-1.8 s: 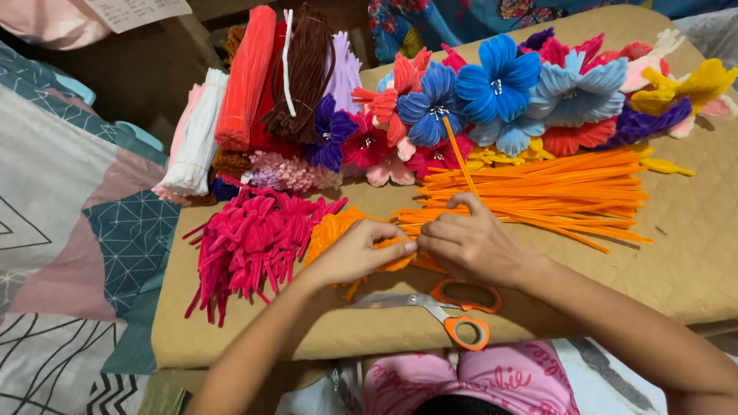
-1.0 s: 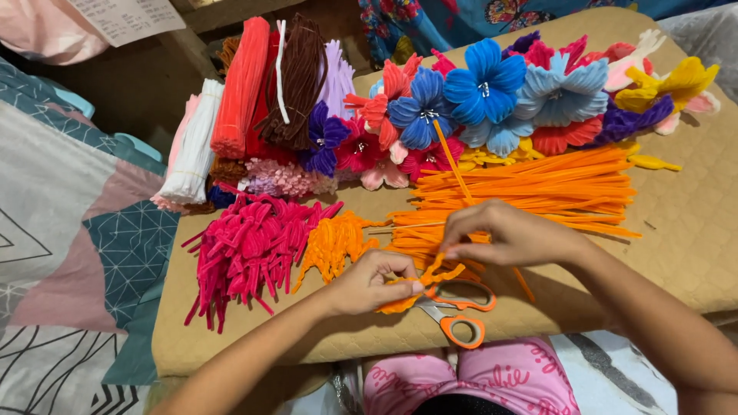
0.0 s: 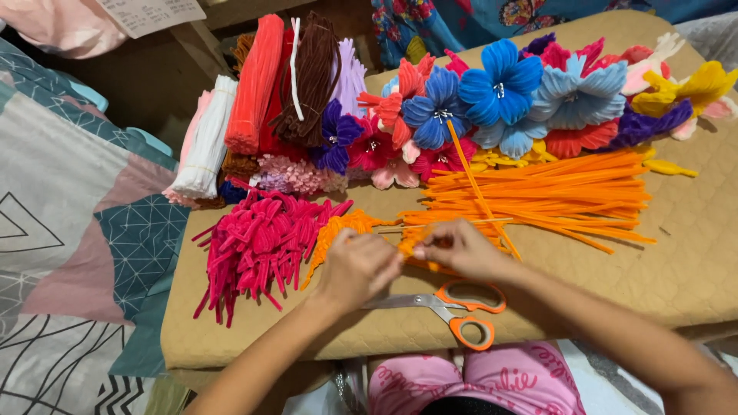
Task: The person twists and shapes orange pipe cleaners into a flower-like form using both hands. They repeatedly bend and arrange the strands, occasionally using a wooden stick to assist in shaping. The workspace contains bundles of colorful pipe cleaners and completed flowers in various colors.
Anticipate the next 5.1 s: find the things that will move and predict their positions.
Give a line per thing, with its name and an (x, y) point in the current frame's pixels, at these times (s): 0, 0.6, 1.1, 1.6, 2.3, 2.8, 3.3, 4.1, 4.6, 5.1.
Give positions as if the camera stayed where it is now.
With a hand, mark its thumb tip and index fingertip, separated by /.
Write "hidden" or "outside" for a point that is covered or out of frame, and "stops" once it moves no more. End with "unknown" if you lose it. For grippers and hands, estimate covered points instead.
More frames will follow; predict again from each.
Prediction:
twisted orange pipe cleaner petal: (409, 249) (416, 263) (405, 262) (399, 251) (357, 247) hidden hidden hidden hidden hidden
long orange pipe cleaner: (480, 194) (480, 194) (480, 194) (480, 194) (480, 194) (554, 257) (542, 204) stops
short orange pipe cleaner: hidden hidden hidden hidden hidden hidden (449, 193) (401, 169) (394, 173) (406, 162)
left hand: (401, 258)/(393, 260) (408, 273)/(401, 276) (412, 274)/(404, 278) (402, 273)/(393, 272) (312, 231)/(300, 204) (412, 227)/(416, 218) (430, 205)/(431, 204) (406, 169)/(405, 171) (379, 164)/(379, 169) (363, 159)/(365, 152)
right hand: (414, 257)/(415, 255) (412, 261)/(410, 265) (412, 261)/(418, 262) (412, 265)/(409, 265) (379, 238)/(379, 229) (518, 203)/(521, 200) (465, 196)/(462, 185) (432, 197)/(426, 194) (452, 197)/(427, 186) (458, 168)/(448, 163)

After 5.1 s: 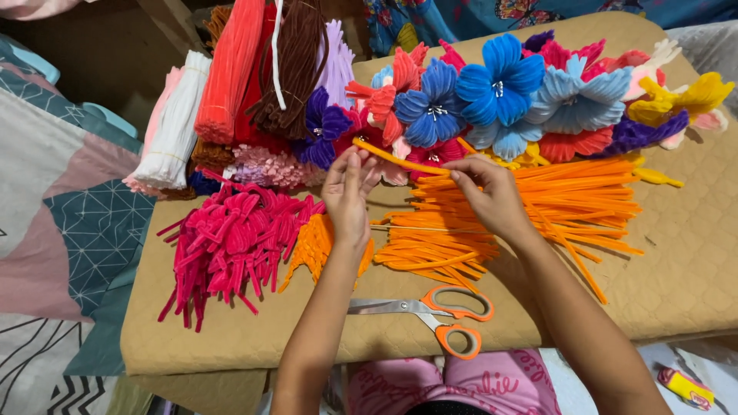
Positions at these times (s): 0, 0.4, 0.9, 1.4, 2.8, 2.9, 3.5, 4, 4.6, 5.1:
short orange pipe cleaner: (400, 161) (389, 173) (404, 187) (402, 172) (415, 189) (411, 186) (404, 184) (398, 184) (404, 190) (361, 188)
short orange pipe cleaner: hidden hidden hidden hidden hidden hidden hidden hidden (451, 227) (412, 194)
left hand: (353, 156)/(355, 148) (391, 169)/(393, 159) (422, 185)/(416, 173) (395, 173)/(395, 168) (398, 173)/(400, 170) (389, 168)/(390, 165) (381, 170)/(385, 171) (371, 165)/(382, 167) (426, 183)/(426, 175) (382, 165)/(382, 172)
right hand: (455, 171)/(444, 164) (444, 177)/(440, 164) (449, 172)/(448, 171) (453, 169)/(452, 169) (422, 207)/(431, 184) (423, 204)/(430, 183) (427, 196)/(424, 196) (431, 240)/(427, 240) (429, 201)/(424, 208) (425, 208)/(421, 209)

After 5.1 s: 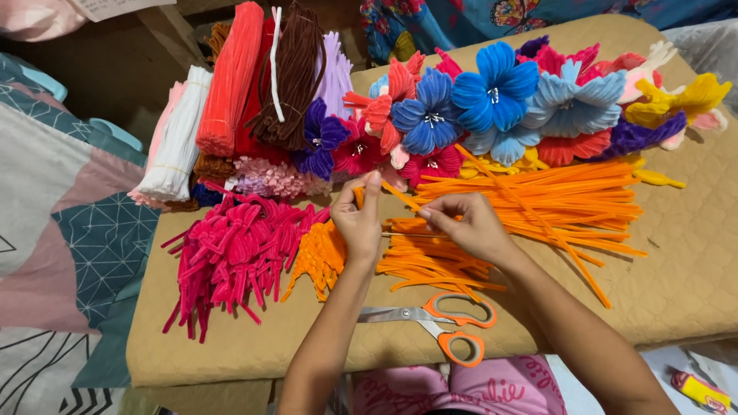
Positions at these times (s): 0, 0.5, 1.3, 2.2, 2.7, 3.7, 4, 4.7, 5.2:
short orange pipe cleaner: (359, 197) (349, 190) (386, 205) (359, 207) (374, 201) (378, 202) (364, 204) (371, 205) (358, 195)
short orange pipe cleaner: (409, 202) (414, 180) (430, 206) (403, 194) hidden hidden hidden hidden hidden
left hand: (379, 174)/(379, 180) (371, 171)/(373, 181) (425, 193)/(420, 190) (382, 182)/(385, 191) (355, 179)/(368, 180) (410, 185)/(413, 181) (390, 180)/(395, 182) (405, 186)/(403, 183) (390, 178)/(391, 176)
right hand: (424, 215)/(419, 216) (456, 180)/(449, 174) (434, 205)/(433, 169) (420, 204)/(422, 201) (426, 253)/(426, 250) (427, 216)/(420, 219) (428, 218)/(424, 222) (429, 211)/(425, 214) (423, 221)/(421, 230)

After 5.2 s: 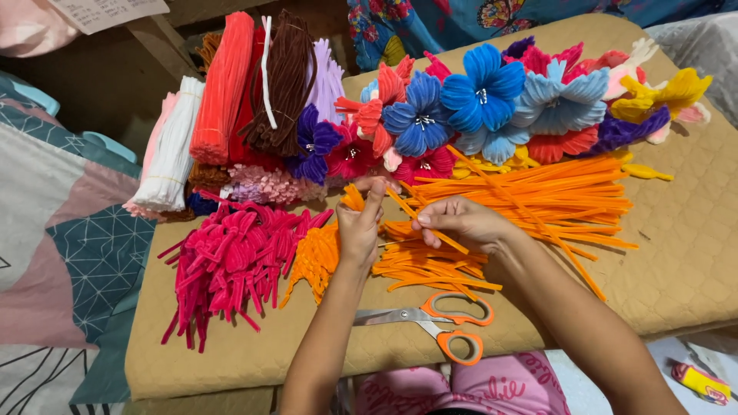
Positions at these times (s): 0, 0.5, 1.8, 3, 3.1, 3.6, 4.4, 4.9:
short orange pipe cleaner: (352, 198) (330, 193) (352, 205) (411, 194) (411, 193) (391, 203) (409, 192) (397, 196)
short orange pipe cleaner: (427, 222) (406, 179) (401, 192) hidden hidden hidden hidden hidden
left hand: (383, 180)/(383, 178) (353, 172)/(356, 170) (380, 183)/(378, 185) (419, 197)/(419, 196) (419, 196)/(420, 190) (375, 179)/(371, 146) (419, 203)/(408, 206) (411, 192)/(405, 199)
right hand: (417, 221)/(416, 231) (452, 173)/(441, 163) (420, 203)/(420, 191) (427, 197)/(424, 196) (427, 198)/(423, 194) (413, 212)/(410, 211) (431, 196)/(428, 194) (419, 207)/(416, 204)

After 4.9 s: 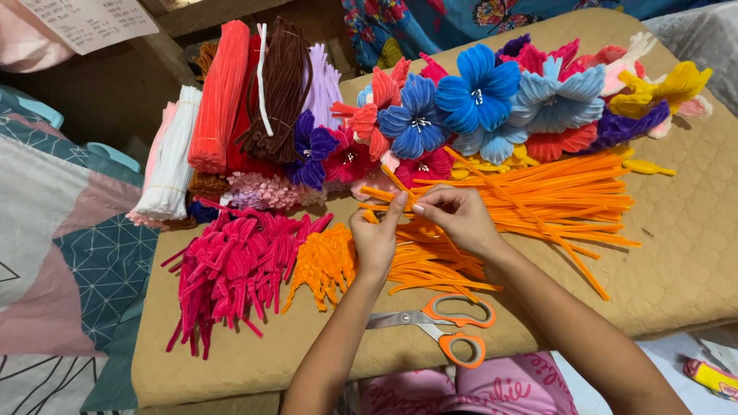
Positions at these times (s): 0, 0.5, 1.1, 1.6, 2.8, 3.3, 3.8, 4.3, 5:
short orange pipe cleaner: (393, 201) (402, 199) (396, 201) (394, 198) (369, 192) (366, 186) (406, 194) (395, 198) (365, 191)
left hand: (406, 196)/(402, 203) (425, 199)/(405, 229) (414, 198)/(410, 201) (408, 194)/(405, 202) (377, 188)/(384, 187) (379, 189)/(382, 191) (419, 203)/(414, 202) (411, 197)/(405, 194) (378, 187)/(378, 185)
right hand: (415, 211)/(412, 208) (421, 205)/(418, 204) (420, 213)/(416, 213) (415, 213)/(412, 210) (396, 234)/(395, 230) (420, 203)/(416, 201) (421, 207)/(416, 201) (424, 195)/(422, 194) (422, 201)/(421, 199)

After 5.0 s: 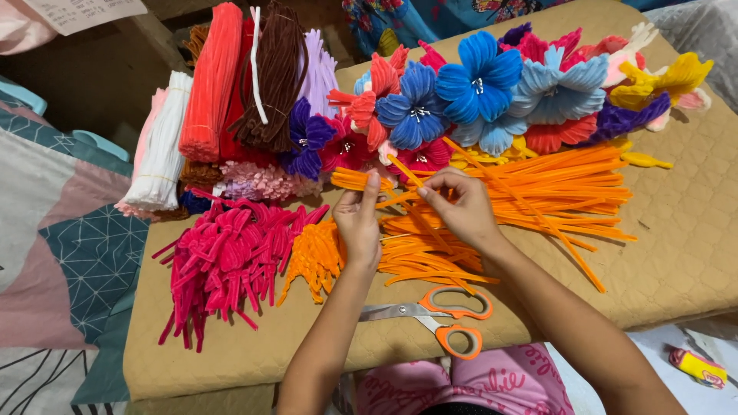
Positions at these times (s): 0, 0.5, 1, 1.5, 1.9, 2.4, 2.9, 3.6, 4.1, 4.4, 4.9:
long orange pipe cleaner: (534, 211) (534, 211) (534, 211) (534, 211) (521, 201) (494, 207) (426, 188) (451, 196) (413, 199) (411, 199) (383, 190)
short orange pipe cleaner: (363, 182) (384, 190) (405, 198) (416, 230) (399, 196) (387, 203) (311, 194) (377, 200) (393, 206) (383, 203) (336, 202)
left hand: (377, 177)/(377, 175) (397, 193)/(394, 188) (344, 165)/(360, 156) (445, 259)/(445, 284) (413, 189)/(434, 185) (396, 188)/(413, 169) (308, 174)/(316, 156) (386, 181)/(404, 168) (408, 176)/(416, 208) (389, 197)/(392, 208) (335, 181)/(345, 170)
right hand: (422, 192)/(420, 190) (412, 201)/(410, 197) (430, 199)/(431, 200) (439, 240)/(447, 236) (506, 195)/(509, 189) (484, 193)/(476, 191) (447, 196)/(442, 193) (449, 161)/(450, 153) (416, 196)/(410, 191) (413, 200)/(408, 192) (409, 209)/(412, 187)

